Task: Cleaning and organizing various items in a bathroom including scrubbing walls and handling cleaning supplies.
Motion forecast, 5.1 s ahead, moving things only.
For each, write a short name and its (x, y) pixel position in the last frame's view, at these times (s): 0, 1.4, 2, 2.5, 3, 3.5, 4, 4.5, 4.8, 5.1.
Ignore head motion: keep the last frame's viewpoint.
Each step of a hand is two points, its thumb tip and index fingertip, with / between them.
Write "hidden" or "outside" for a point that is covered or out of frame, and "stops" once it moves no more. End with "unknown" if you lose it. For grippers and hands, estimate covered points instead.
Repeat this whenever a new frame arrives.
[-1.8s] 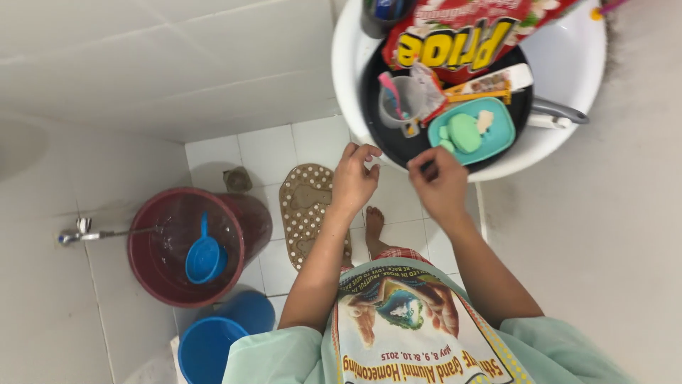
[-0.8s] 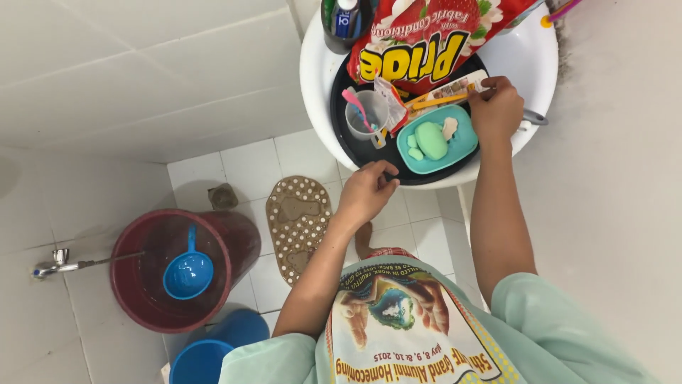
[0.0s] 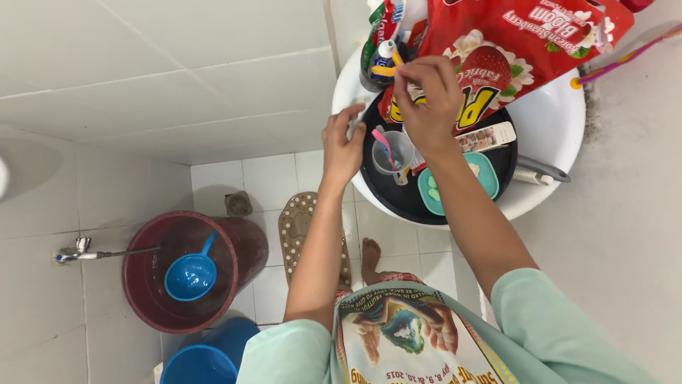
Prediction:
large maroon bucket: (188, 270) (188, 270) (188, 270) (206, 260) (214, 275) (227, 287) (242, 286) (250, 285) (243, 289) (243, 289)
blue water dipper: (191, 276) (191, 276) (191, 276) (191, 276) (191, 276) (191, 276) (191, 276) (191, 276) (191, 276) (247, 279)
left hand: (360, 124)/(361, 108) (261, 269)/(260, 263) (254, 295)/(257, 301) (254, 287)/(258, 297) (244, 292)/(245, 293) (251, 297)/(254, 297) (296, 311)/(300, 314) (315, 322)/(315, 322) (294, 329)/(296, 323) (273, 315)/(272, 311)
right hand: (401, 74)/(406, 67) (254, 270)/(245, 262) (260, 275)/(272, 266) (265, 271)/(271, 265) (248, 274)/(255, 265) (254, 281)/(258, 274) (298, 296)/(302, 290) (318, 307)/(324, 302) (290, 277)/(290, 269) (291, 262)/(282, 248)

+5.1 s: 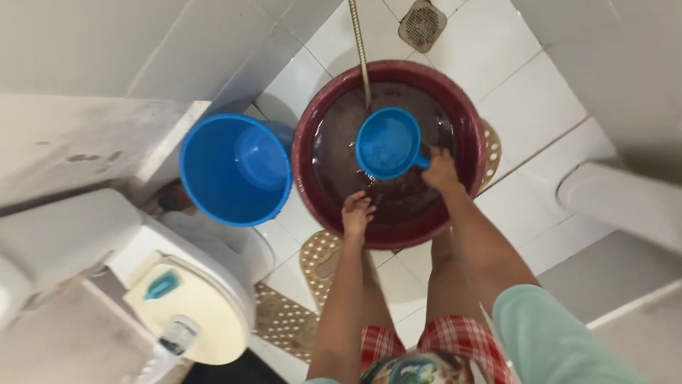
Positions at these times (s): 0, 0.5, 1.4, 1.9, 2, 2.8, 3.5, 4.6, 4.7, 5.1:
blue water dipper: (389, 143) (378, 157) (607, 128) outside outside outside outside (319, 46) (334, 61) (397, 137)
left hand: (365, 200)/(364, 193) (377, 188)/(361, 185) (486, 125)/(486, 120) (593, 38)/(590, 36) (593, 35)/(592, 31) outside (452, 74)/(449, 69) (309, 55)/(310, 47) (304, 55)/(302, 45) (328, 139)/(319, 132)
right hand: (427, 170)/(431, 144) (416, 183)/(413, 174) (565, 207)/(571, 211) (663, 128)/(663, 127) (664, 124)/(665, 121) (615, 2)/outside (637, 35)/(628, 36) (415, 83)/(407, 60) (415, 88)/(407, 64) (437, 157)/(427, 145)

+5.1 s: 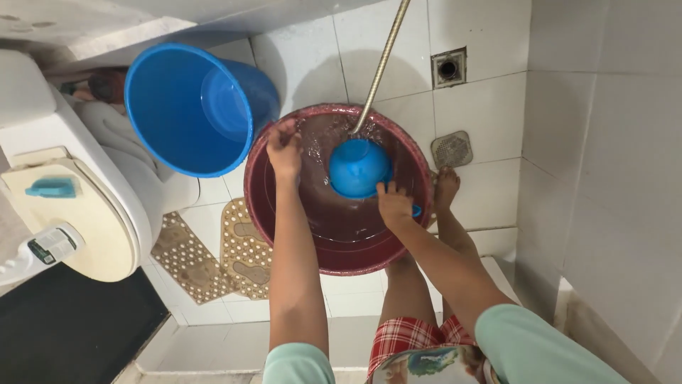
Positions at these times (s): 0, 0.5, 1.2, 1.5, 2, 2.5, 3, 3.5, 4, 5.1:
blue water dipper: (359, 169) (311, 168) (433, 170) (501, 207) (565, 252) (652, 292) (460, 197) (376, 159) (394, 171) (588, 193)
left hand: (297, 135)/(292, 124) (265, 169)/(269, 163) (359, 116)/(366, 125) (423, 149)/(424, 161) (495, 190)/(494, 185) (586, 234)/(576, 235) (485, 111)/(489, 104) (432, 109)/(437, 98) (431, 101)/(441, 90) (537, 119)/(545, 112)
right hand: (384, 200)/(383, 185) (354, 208)/(361, 189) (452, 247)/(464, 228) (492, 280)/(503, 278) (526, 312)/(530, 306) (570, 323)/(582, 327) (436, 256)/(442, 250) (386, 192)/(391, 180) (413, 224)/(415, 220) (552, 268)/(559, 256)

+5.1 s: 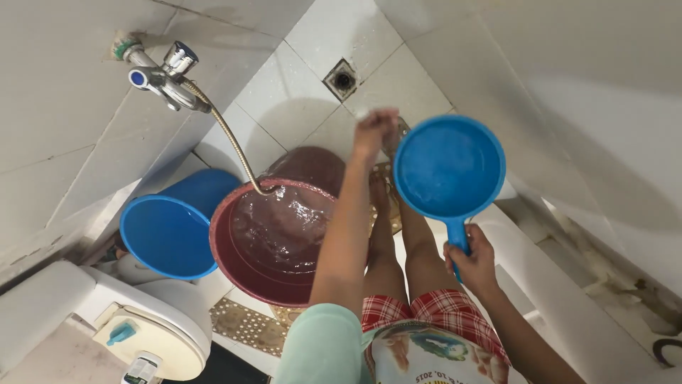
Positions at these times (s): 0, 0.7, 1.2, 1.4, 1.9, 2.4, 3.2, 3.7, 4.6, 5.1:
blue water dipper: (449, 169) (527, 208) (528, 243) (520, 228) (315, 208) (329, 222) (346, 144) (403, 191) (358, 216) (320, 224)
left hand: (392, 123)/(395, 113) (477, 166)/(480, 162) (477, 231)/(483, 220) (472, 207)/(475, 193) (305, 233)/(296, 228) (300, 251)/(293, 246) (292, 163)/(293, 162) (363, 191)/(365, 188) (335, 245)/(329, 236) (331, 282)/(322, 278)
right hand: (450, 247)/(453, 232) (498, 294)/(501, 282) (497, 311)/(508, 309) (485, 303)/(493, 301) (361, 262)/(356, 251) (348, 268)/(352, 263) (362, 256)/(370, 247) (422, 280)/(428, 273) (381, 286)/(381, 265) (345, 291)/(346, 284)

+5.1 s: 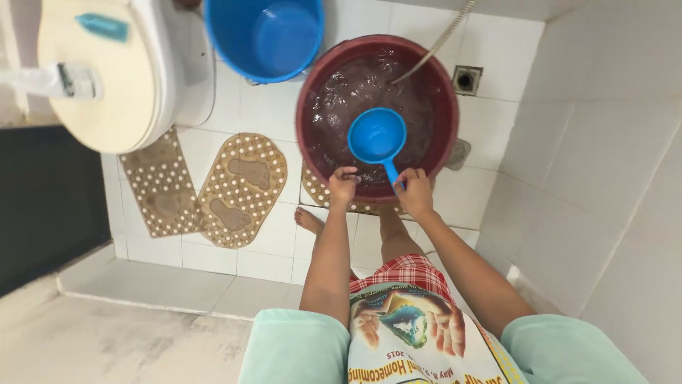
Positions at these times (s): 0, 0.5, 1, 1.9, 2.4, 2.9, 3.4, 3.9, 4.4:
blue water dipper: (377, 137) (376, 97) (376, 97) (376, 97) (376, 97) (376, 97) (376, 97) (372, 100) (355, 145)
white spray bottle: (53, 81) (53, 81) (53, 81) (33, 72) (47, 94) (265, 147) (293, 148) (291, 162) (279, 168)
teal scrub brush: (103, 26) (103, 26) (103, 26) (142, 50) (230, 146) (305, 165) (305, 150) (310, 154) (297, 170)
left hand: (358, 178)/(353, 170) (264, 215)/(264, 206) (156, 168)/(155, 164) (40, 67)/(18, 46) (57, 99)/(39, 69) (280, 168)/(276, 144) (307, 152)/(299, 136) (311, 163)/(303, 149) (301, 173)/(292, 158)
right hand: (394, 183)/(400, 179) (268, 223)/(274, 209) (181, 147)/(187, 135) (158, 73)/(167, 56) (226, 153)/(254, 150) (313, 179)/(318, 161) (363, 152)/(369, 151) (349, 142)/(360, 145) (343, 191)/(346, 191)

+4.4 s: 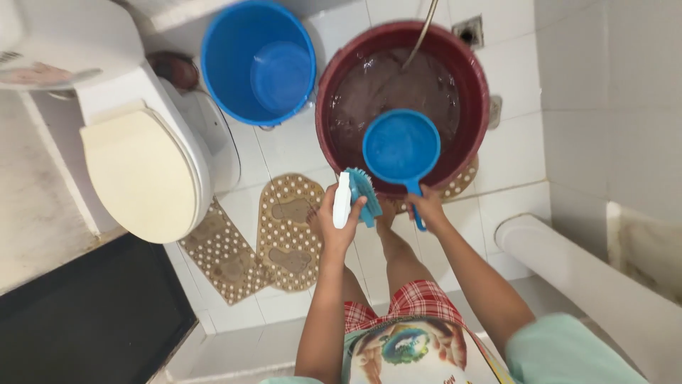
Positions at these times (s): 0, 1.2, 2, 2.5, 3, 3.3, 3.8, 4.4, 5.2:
blue water dipper: (402, 147) outside (467, 101) stops
white spray bottle: (342, 201) (265, 83) (379, 112) (609, 115) outside outside hidden hidden hidden
teal scrub brush: (363, 195) (267, 19) (466, 83) outside outside outside outside outside hidden
left hand: (367, 197)/(350, 185) (283, 54)/(262, 44) (429, 101)/(410, 82) outside outside unknown
right hand: (407, 198)/(409, 197) (407, 42)/(410, 17) (404, 143)/(446, 73) outside outside outside outside outside unknown

